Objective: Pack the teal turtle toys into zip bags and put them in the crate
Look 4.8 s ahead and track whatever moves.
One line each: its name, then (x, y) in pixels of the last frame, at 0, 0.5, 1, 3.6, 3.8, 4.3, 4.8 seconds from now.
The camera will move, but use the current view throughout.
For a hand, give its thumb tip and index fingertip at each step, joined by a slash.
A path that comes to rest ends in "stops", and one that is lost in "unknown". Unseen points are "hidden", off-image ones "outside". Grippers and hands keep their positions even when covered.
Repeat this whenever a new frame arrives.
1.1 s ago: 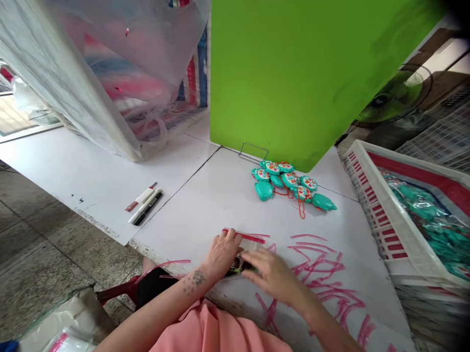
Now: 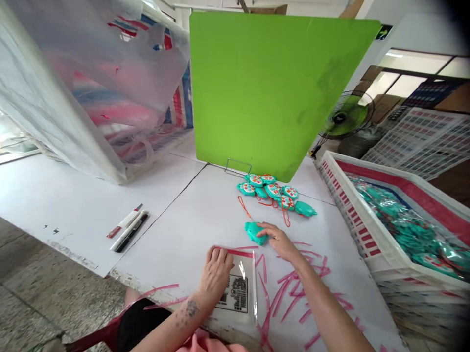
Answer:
teal turtle toy: (261, 193) (261, 193) (261, 193) (261, 193) (255, 210) (250, 220) (250, 220)
teal turtle toy: (255, 180) (255, 180) (255, 180) (255, 180) (247, 194) (235, 205) (235, 205)
teal turtle toy: (247, 189) (247, 189) (247, 189) (247, 189) (231, 195) (217, 201) (217, 201)
teal turtle toy: hidden hidden hidden (249, 176) (243, 185) (238, 195) (238, 195)
teal turtle toy: (305, 208) (305, 208) (331, 217) hidden hidden hidden hidden
teal turtle toy: (286, 201) (290, 200) (316, 206) hidden hidden hidden hidden
teal turtle toy: (289, 192) (289, 192) (304, 189) hidden hidden hidden hidden
teal turtle toy: (273, 191) (272, 190) (292, 192) (296, 186) stops
teal turtle toy: (268, 179) (268, 179) (274, 186) hidden hidden hidden hidden
right hand: (274, 240)/(257, 235) (268, 192)/(269, 186) (292, 197)/(289, 191) (253, 175)/(249, 175) (245, 188)/(241, 186) (269, 195)/(269, 195) unknown

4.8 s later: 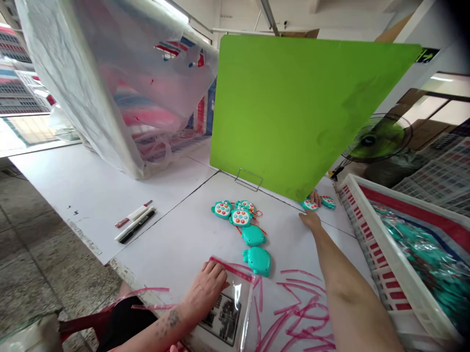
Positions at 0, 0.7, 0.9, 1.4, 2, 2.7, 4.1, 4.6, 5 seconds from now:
teal turtle toy: (257, 260) (257, 260) (258, 261) (250, 262) (231, 288) (221, 310) (221, 311) (223, 312) (225, 306)
pink peel-off strip: hidden hidden hidden hidden hidden (232, 265) (300, 285) (290, 281) hidden
left hand: (227, 283)/(225, 282) (226, 285)/(229, 286) (229, 287)/(229, 284) (231, 290)/(232, 287) (228, 279)/(229, 280) (218, 270)/(216, 253) (222, 274)/(222, 273) (224, 274)/(220, 282) (222, 274)/(222, 275)

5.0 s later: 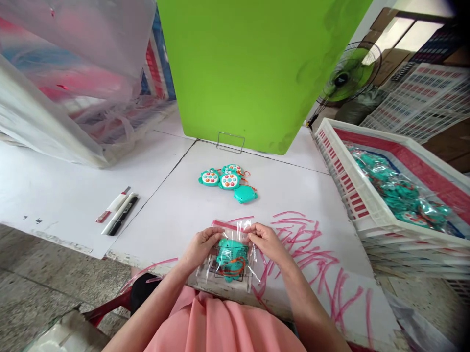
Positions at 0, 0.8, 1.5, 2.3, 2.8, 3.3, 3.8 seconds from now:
teal turtle toy: (245, 194) (245, 194) (245, 194) (254, 204) (246, 209) (246, 215) (239, 217)
left hand: (223, 233)/(224, 234) (214, 230)/(211, 242) (231, 248)/(236, 237) (230, 241)/(230, 238) (231, 240)/(232, 233) (230, 239)/(227, 215) (232, 238)/(235, 234)
right hand: (249, 235)/(245, 232) (250, 228)/(246, 233) (334, 202)/(343, 197) (252, 208)/(261, 194) (249, 217)/(251, 200) (252, 223)/(253, 206) (244, 218)/(242, 202)

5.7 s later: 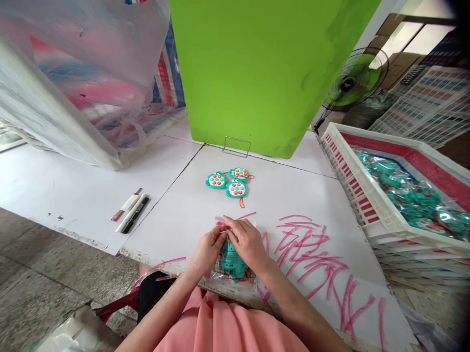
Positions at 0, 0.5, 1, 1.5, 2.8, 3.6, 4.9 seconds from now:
teal turtle toy: (234, 260) (233, 261) (231, 257) (231, 257) (231, 251) (230, 251) (295, 198)
clear zip bag: (233, 259) (233, 258) (232, 255) (232, 255) (231, 253) (230, 254) (296, 201)
pink peel-off strip: (226, 225) (244, 218) (273, 230) (270, 230) hidden hidden hidden
right hand: (231, 229)/(222, 217) (258, 215)/(261, 211) (289, 225)/(288, 220) (282, 215)/(280, 215) (249, 227)/(249, 233) (219, 228)/(224, 230) (326, 202)/(322, 200)

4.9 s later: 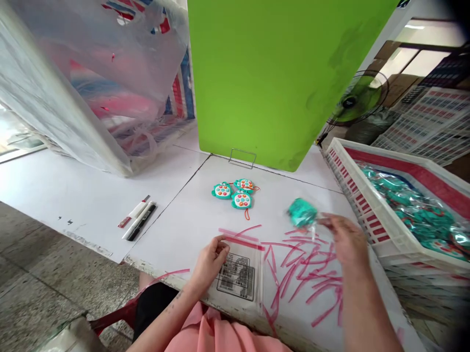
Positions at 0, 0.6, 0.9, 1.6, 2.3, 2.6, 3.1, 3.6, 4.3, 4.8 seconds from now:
teal turtle toy: (242, 199) (240, 200) (245, 210) (272, 231) (258, 234) (252, 236) (242, 248) (242, 275) stops
orange lanyard: (247, 214) (245, 203) (244, 198) (249, 213) stops
pink peel-off strip: hidden hidden hidden hidden hidden hidden hidden hidden (240, 237) (247, 230)
left hand: (229, 247)/(228, 239) (238, 256)/(239, 252) (240, 254)/(239, 251) (240, 249)/(239, 247) (243, 248)/(243, 246) (244, 250)/(244, 248) (241, 245)/(240, 245) (238, 244)/(237, 243) stops
right hand: (334, 218)/(330, 216) (238, 208)/(239, 193) (244, 217)/(242, 204) (274, 239)/(273, 222) (263, 236)/(260, 221) (251, 231)/(249, 220) (254, 239)/(249, 234) (257, 237)/(252, 226) (240, 239)/(234, 229) (263, 229)/(266, 220)

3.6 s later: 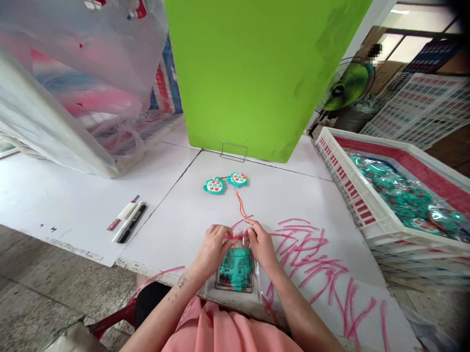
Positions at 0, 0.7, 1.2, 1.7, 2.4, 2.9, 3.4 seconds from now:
teal turtle toy: (236, 268) (238, 269) (240, 267) (237, 263) (237, 257) (234, 259) hidden
pink peel-off strip: hidden (233, 231) (240, 224) (277, 224) hidden hidden hidden
left hand: (231, 238)/(230, 237) (228, 236)/(230, 237) (228, 238)/(233, 237) (225, 239)/(226, 238) (222, 238)/(225, 238) (214, 233)/(210, 249) (234, 254)/(233, 249)
right hand: (250, 229)/(244, 220) (233, 233)/(227, 224) (255, 221)/(258, 213) unknown

